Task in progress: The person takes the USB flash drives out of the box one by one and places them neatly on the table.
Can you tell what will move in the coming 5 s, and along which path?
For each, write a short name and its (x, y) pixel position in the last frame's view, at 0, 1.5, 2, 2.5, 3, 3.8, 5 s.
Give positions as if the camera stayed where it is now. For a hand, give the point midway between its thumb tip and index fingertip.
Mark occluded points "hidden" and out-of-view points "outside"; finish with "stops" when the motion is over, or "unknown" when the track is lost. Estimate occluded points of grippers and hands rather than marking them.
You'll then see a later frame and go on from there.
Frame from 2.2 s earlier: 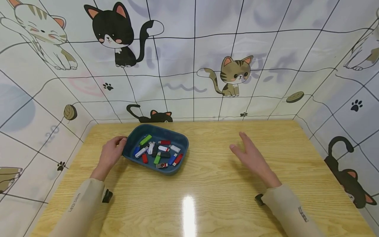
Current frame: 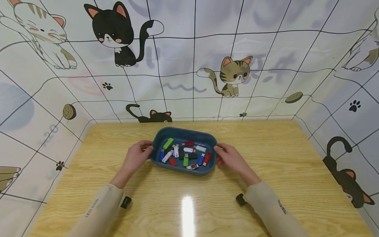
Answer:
dark blue plastic box: (184, 151) (199, 149) stops
black USB flash drive: (192, 156) (192, 156) (192, 156) (192, 156) (200, 149) (202, 149) (216, 141)
left hand: (154, 145) (172, 139) stops
right hand: (216, 147) (230, 140) (228, 135) (206, 153) (204, 154) (205, 155) (217, 148)

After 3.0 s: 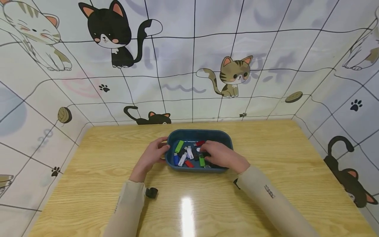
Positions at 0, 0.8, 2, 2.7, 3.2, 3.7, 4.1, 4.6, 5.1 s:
black USB flash drive: (205, 155) (206, 154) (219, 148) (244, 136) (253, 137) (254, 143) (251, 148) (249, 152) (249, 152)
right hand: (205, 156) (206, 157) (218, 150) (244, 135) (254, 134) (254, 139) (252, 145) (249, 149) (250, 151)

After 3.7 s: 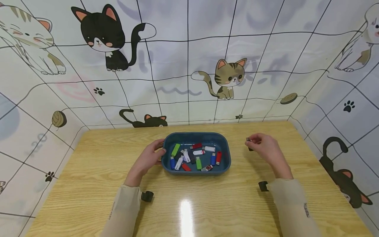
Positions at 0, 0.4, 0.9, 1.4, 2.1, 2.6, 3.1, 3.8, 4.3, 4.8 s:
black USB flash drive: (249, 144) (247, 149) (245, 153) stops
right hand: (250, 141) (248, 147) (245, 150) (246, 152) (247, 148) (247, 139) (228, 142) (204, 156) (200, 161) (199, 164)

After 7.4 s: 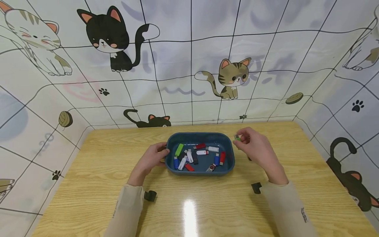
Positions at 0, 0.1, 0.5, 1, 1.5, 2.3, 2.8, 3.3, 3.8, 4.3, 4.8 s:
green USB flash drive: (237, 138) (241, 137) (251, 137) (257, 139) (260, 141) (262, 145) (261, 149) (258, 154) stops
right hand: (239, 139) (242, 138) (252, 137) (258, 136) (262, 138) (263, 142) (263, 145) (259, 149) (259, 151) (259, 151) (259, 142)

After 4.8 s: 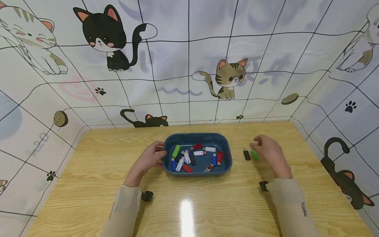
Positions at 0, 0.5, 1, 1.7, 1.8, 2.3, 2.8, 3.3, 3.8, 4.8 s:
red and silver swivel USB drive: (209, 169) (209, 169) (209, 169) (209, 169) (209, 169) (209, 169) (206, 164) (203, 160) (202, 160) (206, 153)
right hand: (255, 142) (249, 138) (238, 140) (215, 158) (214, 162) (210, 167) (205, 166) (203, 162) (206, 163) (207, 155)

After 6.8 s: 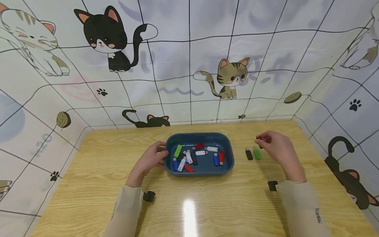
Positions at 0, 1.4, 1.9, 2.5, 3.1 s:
red and silver swivel USB drive: (259, 139) (264, 153) stops
right hand: (259, 140) (265, 149) (265, 151) (266, 151) (264, 142)

